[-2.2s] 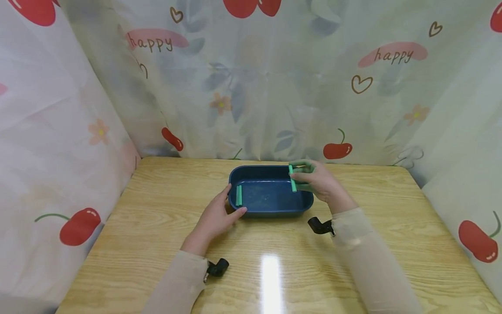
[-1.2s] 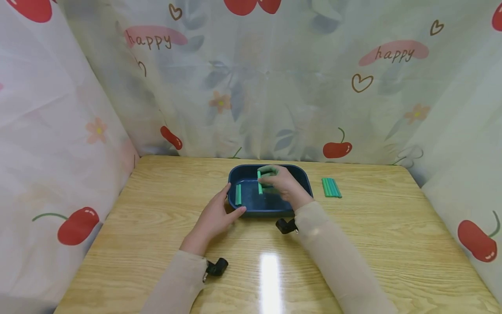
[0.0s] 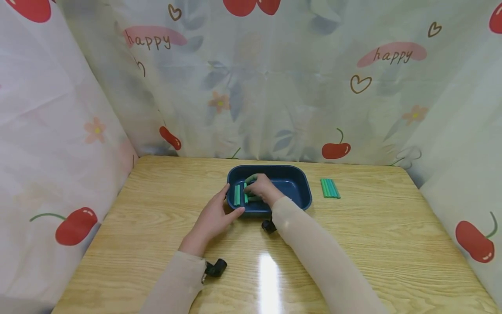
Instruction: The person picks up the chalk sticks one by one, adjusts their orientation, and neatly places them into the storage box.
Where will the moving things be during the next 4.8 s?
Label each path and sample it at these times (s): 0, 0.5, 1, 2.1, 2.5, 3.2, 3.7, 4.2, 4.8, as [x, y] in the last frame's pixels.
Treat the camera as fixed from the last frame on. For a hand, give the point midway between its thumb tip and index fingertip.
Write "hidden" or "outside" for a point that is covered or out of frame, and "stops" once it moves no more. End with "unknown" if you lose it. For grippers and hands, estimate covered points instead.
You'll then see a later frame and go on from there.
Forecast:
right hand: [245, 185] [246, 185] [247, 179] [266, 173] [278, 172] [307, 169] [320, 167] [328, 167] [331, 174]

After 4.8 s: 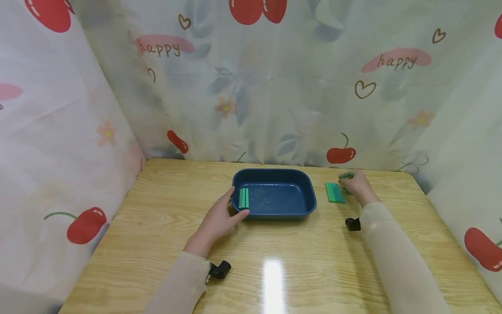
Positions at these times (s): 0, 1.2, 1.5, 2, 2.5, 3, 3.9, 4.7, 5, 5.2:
muted green chalk stick: [341, 193] [343, 194] [344, 196] [346, 200] [345, 198] [339, 191] [312, 179] [290, 180] [281, 180] [275, 181]
right hand: [336, 178] [337, 187] [338, 190] [339, 192] [339, 190] [333, 182] [308, 169] [287, 170] [279, 171] [273, 172]

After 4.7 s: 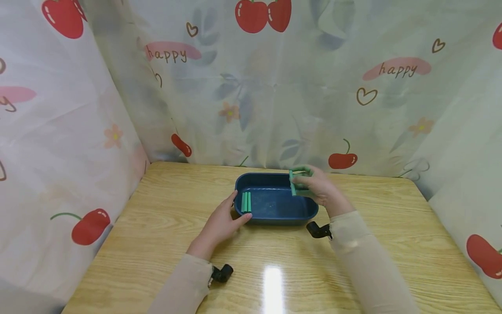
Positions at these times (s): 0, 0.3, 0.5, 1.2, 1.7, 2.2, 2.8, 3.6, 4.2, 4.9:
muted green chalk stick: [293, 183] [283, 183] [278, 184] [262, 190] [259, 195] [257, 199] [252, 202] stops
right hand: [290, 174] [282, 175] [276, 176] [262, 182] [257, 188] [256, 191] [257, 190] [261, 186] [269, 185] [283, 183]

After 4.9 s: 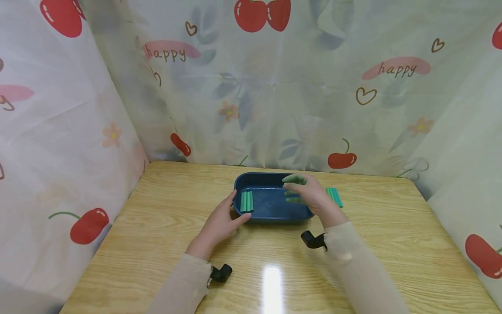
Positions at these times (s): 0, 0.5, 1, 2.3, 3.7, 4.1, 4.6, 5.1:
right hand: [283, 183] [296, 182] [309, 180] [337, 180] [332, 187] [333, 189] [336, 193] [337, 194]

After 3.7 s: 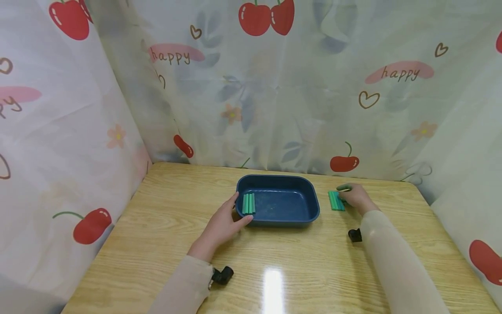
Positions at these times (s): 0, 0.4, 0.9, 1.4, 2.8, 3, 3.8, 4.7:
teal chalk stick: [341, 201] [342, 202] [345, 203] [346, 206] [338, 204] [333, 200] [316, 192] [289, 187]
right hand: [335, 190] [335, 192] [338, 196] [339, 197] [331, 192] [328, 190] [311, 182] [286, 178]

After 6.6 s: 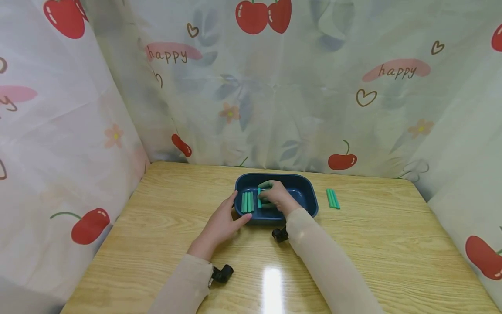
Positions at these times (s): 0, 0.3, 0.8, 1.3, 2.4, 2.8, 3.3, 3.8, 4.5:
right hand: [258, 190] [257, 192] [258, 192] [259, 189] [274, 183] [285, 182] [302, 184] [317, 187] [330, 186]

